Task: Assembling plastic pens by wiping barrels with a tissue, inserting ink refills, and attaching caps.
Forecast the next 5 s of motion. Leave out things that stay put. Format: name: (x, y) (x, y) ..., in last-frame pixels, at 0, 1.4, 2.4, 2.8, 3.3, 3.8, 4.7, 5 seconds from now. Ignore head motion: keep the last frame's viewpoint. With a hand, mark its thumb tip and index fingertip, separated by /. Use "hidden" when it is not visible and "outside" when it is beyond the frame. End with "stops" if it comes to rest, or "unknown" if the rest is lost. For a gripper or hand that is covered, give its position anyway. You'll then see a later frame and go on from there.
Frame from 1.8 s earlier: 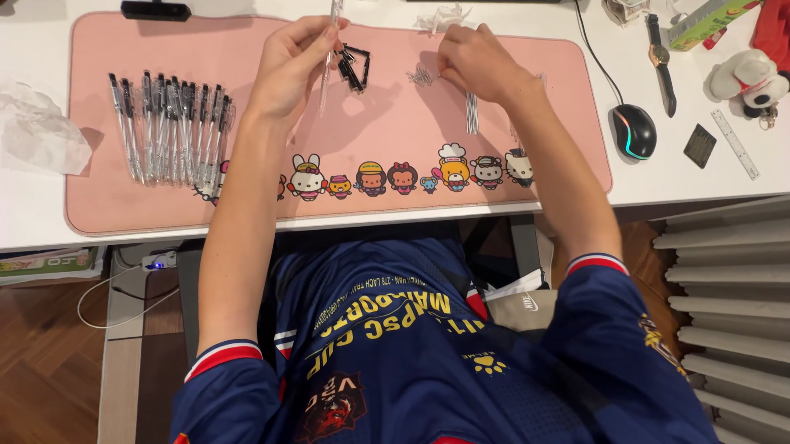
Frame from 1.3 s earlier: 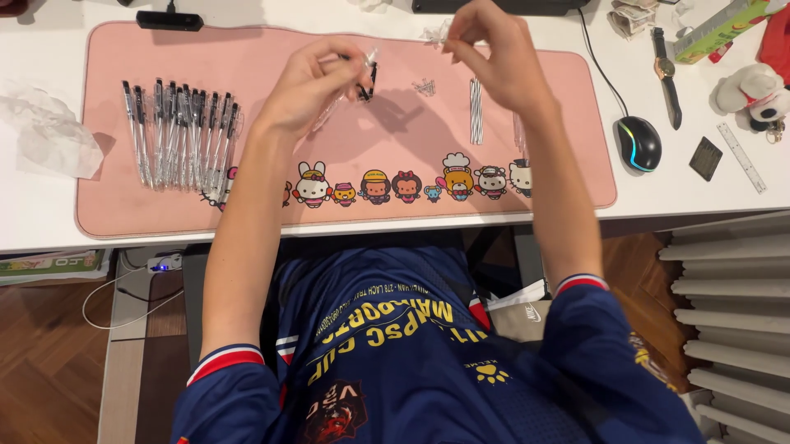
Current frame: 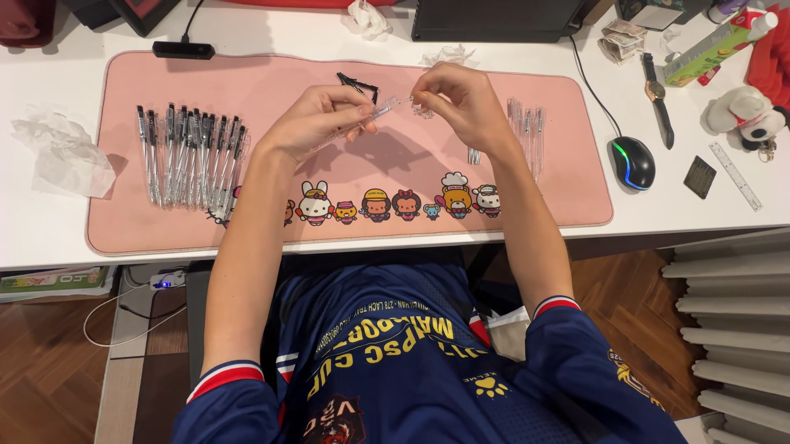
clear plastic pen barrel: (352, 127) (342, 123) (343, 116) (343, 117) (344, 119) (347, 115) (345, 103) (369, 68)
left hand: (371, 114)/(377, 115) (366, 100)/(369, 99) (359, 94)/(360, 94) (360, 96)/(360, 94) (366, 95)/(366, 93) (366, 96)/(373, 85) (345, 83)/(366, 93) (351, 100)/(355, 67)
right hand: (417, 94)/(414, 98) (606, 136)/(627, 121) (632, 154)/(641, 140) (633, 151)/(646, 139) (631, 151)/(642, 137) (574, 120)/(577, 107) (391, 80)/(385, 93) (421, 55)/(415, 65)

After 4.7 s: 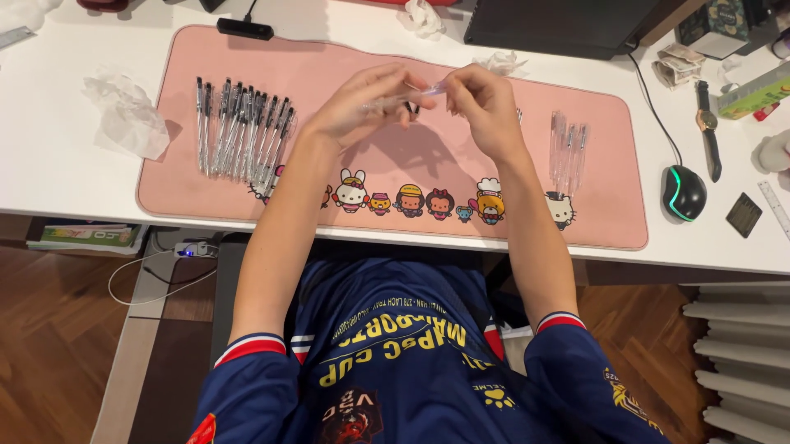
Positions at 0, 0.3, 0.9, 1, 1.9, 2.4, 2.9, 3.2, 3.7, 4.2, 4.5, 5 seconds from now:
clear plastic pen barrel: (401, 97) (429, 65) (402, 49) (415, 43) (409, 172) (408, 178) stops
thin white ink refill: hidden hidden hidden hidden hidden hidden hidden (526, 129) (558, 87) (496, 44) (481, 50) (458, 59)
small crumpled white tissue: (420, 17) (420, 17) (420, 17) (420, 17) (420, 17) (420, 17) (420, 17) (420, 17) (424, 24) (446, 42) (431, 68) (450, 72)
left hand: (404, 77)/(422, 90) (406, 95)/(415, 63) (391, 59)/(391, 54) (389, 58)/(389, 54) (390, 175)/(394, 169) (394, 181)/(394, 165) (424, 88)/(409, 100) (399, 41)/(433, 3) (393, 44)/(407, 26) (436, 44)/(423, 33) (421, 70)/(420, 56) (437, 87)/(440, 59)
right hand: (449, 80)/(440, 91) (482, 58)/(474, 67) (516, 41)/(512, 39) (528, 44)/(525, 40) (529, 131)/(536, 131) (524, 136)/(529, 139) (529, 126)/(538, 139) (532, 128)/(540, 141) (564, 84)/(565, 88) (506, 61)/(500, 49) (469, 80)/(465, 75) (454, 90)/(458, 91)

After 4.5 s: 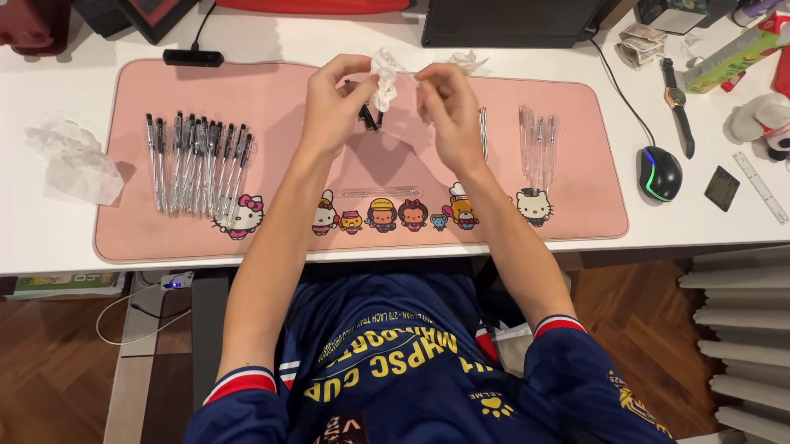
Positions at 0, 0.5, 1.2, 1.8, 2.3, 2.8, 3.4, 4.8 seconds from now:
thin white ink refill: (435, 53) (412, 65) (380, 81) (382, 76) (389, 74) (417, 123) (427, 111) (474, 71)
small crumpled white tissue: (384, 78) (401, 84) (372, 73) (384, 84) (394, 98) (416, 144) (415, 145) (325, 75)
left hand: (376, 80)/(374, 65) (394, 96)/(395, 66) (371, 72)/(371, 57) (386, 82)/(386, 67) (394, 95)/(397, 83) (410, 140)/(421, 136) (411, 141)/(421, 138) (323, 73)/(321, 65)
right hand: (425, 85)/(420, 80) (412, 97)/(416, 98) (402, 106)/(403, 118) (402, 105)/(401, 116) (407, 119)/(399, 124) (424, 94)/(417, 101) (438, 85)/(439, 98) (494, 63)/(480, 73)

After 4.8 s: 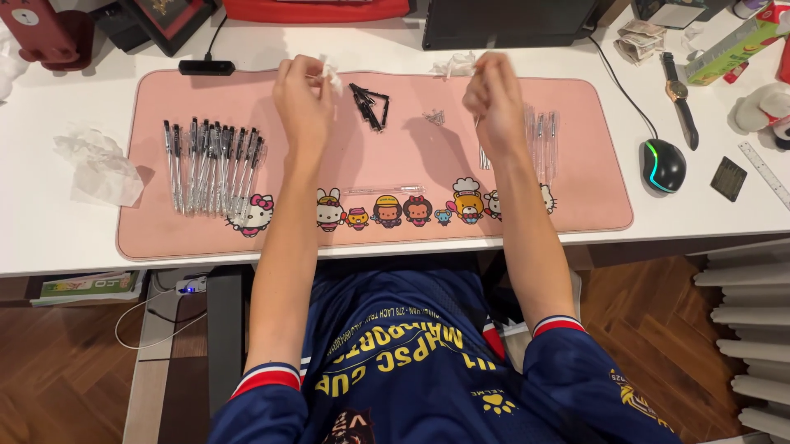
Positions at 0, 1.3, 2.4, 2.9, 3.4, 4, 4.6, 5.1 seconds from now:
clear plastic pen barrel: (385, 190) (365, 74) (368, 105) (368, 109) (376, 109) (379, 107) (373, 99) (401, 120)
thin white ink refill: (472, 68) (464, 62) (461, 73) (433, 87) (399, 100) (384, 105) (377, 98) (403, 117)
small crumpled white tissue: (328, 76) hidden (299, 84) stops
left hand: (327, 76)/(325, 68) (359, 82)/(360, 85) (364, 106)/(365, 106) (366, 110)/(369, 112) (372, 123)/(380, 107) (372, 121)/(380, 103) (367, 112)/(373, 91) (378, 145)/(390, 127)
right hand: (491, 59)/(478, 70) (467, 84)/(464, 45) (470, 69)/(477, 69) (460, 72)/(453, 83) (445, 82)/(433, 82) (433, 90)/(416, 86) (425, 95)/(414, 83) (436, 88)/(429, 88)

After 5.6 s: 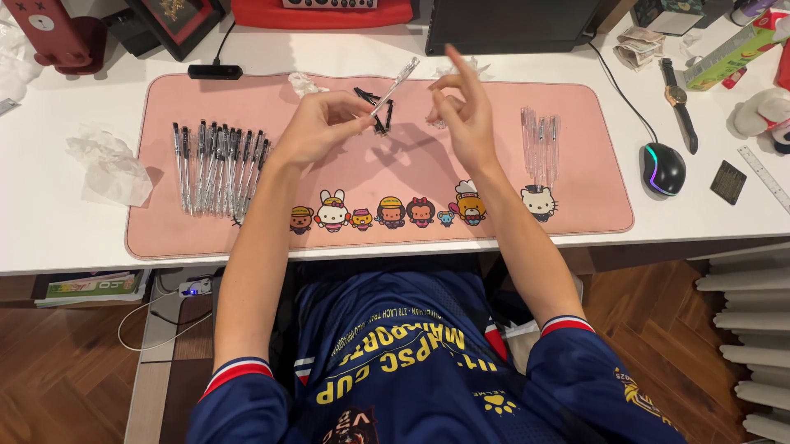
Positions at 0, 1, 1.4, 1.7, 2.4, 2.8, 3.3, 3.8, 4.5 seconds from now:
clear plastic pen barrel: (388, 95) (381, 122) (375, 136) (375, 143) stops
thin white ink refill: (390, 92) (384, 122) (377, 136) (378, 143) stops
small crumpled white tissue: (305, 84) (305, 84) (305, 84) (305, 84) (305, 84) (305, 84) (307, 94) (339, 96) (386, 115)
black pen cap: hidden (389, 114) (389, 114) (389, 114) (389, 114) (394, 109) (401, 101) (409, 92) (386, 118)
left hand: (373, 123)/(375, 116) (369, 132)/(374, 123) (363, 140)/(368, 133) (362, 151)/(365, 143) (365, 161)/(364, 142) (374, 142)/(364, 131) (326, 82)/(323, 84) (337, 97)/(341, 92) (372, 116)/(391, 109)
right hand: (436, 91)/(451, 48) (421, 110)/(425, 103) (411, 131)/(416, 124) (412, 143)/(413, 135) (398, 126)/(392, 119) (392, 117)/(393, 119) (400, 111)/(397, 109) (412, 87)/(415, 77) (400, 102)/(405, 110)

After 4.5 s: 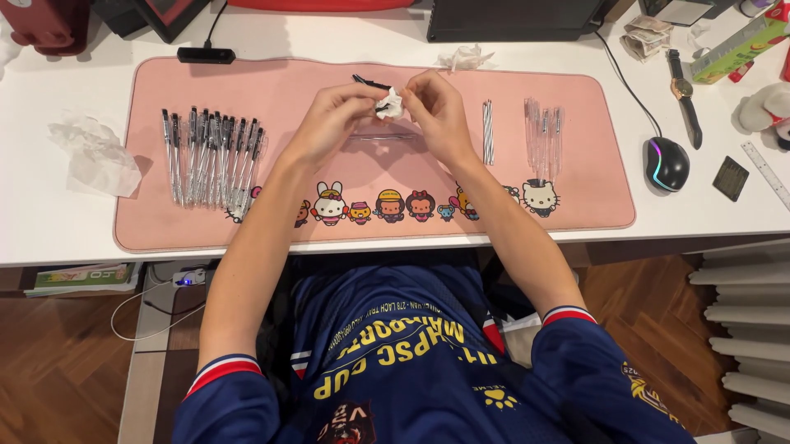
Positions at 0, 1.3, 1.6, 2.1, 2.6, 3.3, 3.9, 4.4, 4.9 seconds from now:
black pen cap: (388, 107) (413, 89) (385, 108) (394, 102) (420, 94) (414, 102) hidden hidden hidden
left hand: (372, 104)/(392, 97) (374, 107)/(370, 87) (376, 107)/(383, 98) (369, 98)/(377, 86) (376, 99)/(381, 84) (393, 123)/(393, 102) (386, 114)/(388, 108) (385, 110)/(388, 97) (384, 102)/(386, 96)
right hand: (402, 91)/(407, 98) (423, 82)/(420, 90) (399, 103)/(398, 102) (401, 109)/(401, 109) (401, 106)/(400, 98) (399, 112)/(395, 101) (399, 109)/(394, 100) (403, 99)/(400, 113) (406, 96)/(402, 123)

